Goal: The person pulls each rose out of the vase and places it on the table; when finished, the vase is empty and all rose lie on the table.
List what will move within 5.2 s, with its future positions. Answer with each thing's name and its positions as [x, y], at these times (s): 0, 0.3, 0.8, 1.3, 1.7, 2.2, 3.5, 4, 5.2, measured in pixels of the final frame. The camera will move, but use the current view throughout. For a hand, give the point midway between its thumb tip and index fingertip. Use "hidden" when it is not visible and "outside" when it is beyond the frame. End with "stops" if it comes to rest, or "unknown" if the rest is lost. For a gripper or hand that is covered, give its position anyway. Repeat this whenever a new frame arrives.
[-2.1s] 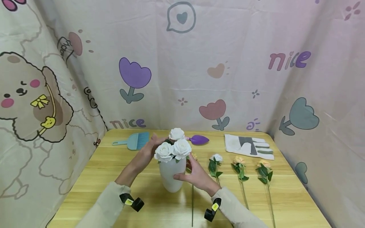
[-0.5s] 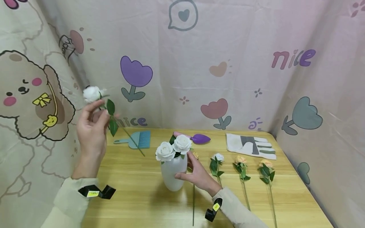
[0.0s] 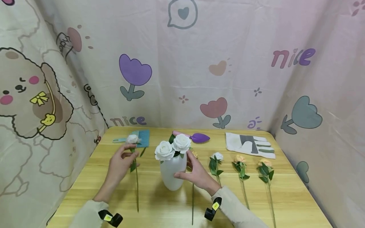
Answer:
white rose: [135, 158] [142, 165] [148, 166] [152, 166] stops
white rose: [164, 151] [164, 151] [164, 151] [164, 151] [164, 151] [164, 151] [162, 136] [161, 123] [155, 110]
left hand: [132, 150] [141, 158] [146, 160] [147, 163] [148, 165] [147, 151] [157, 138] [156, 120] [154, 117]

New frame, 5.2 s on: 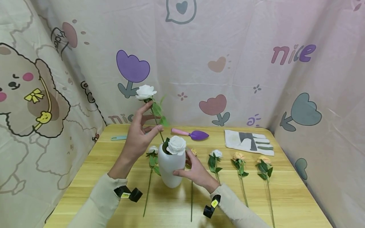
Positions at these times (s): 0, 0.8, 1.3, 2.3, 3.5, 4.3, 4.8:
white rose: [153, 108] [131, 97] [116, 103] [127, 158] [124, 154] stops
white rose: [176, 146] [176, 146] [176, 146] [176, 146] [176, 146] [176, 146] [173, 131]
left hand: [152, 115] [134, 108] [112, 112] [120, 166] [122, 159] [165, 156] [173, 145]

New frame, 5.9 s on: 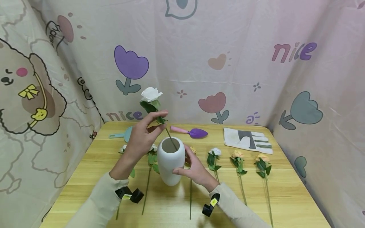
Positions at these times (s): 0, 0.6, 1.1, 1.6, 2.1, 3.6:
white rose: [156, 110] [158, 110] [162, 108] [97, 76] [94, 123] [97, 158]
left hand: [162, 120] [162, 119] [162, 117] [108, 86] [92, 126] [90, 164]

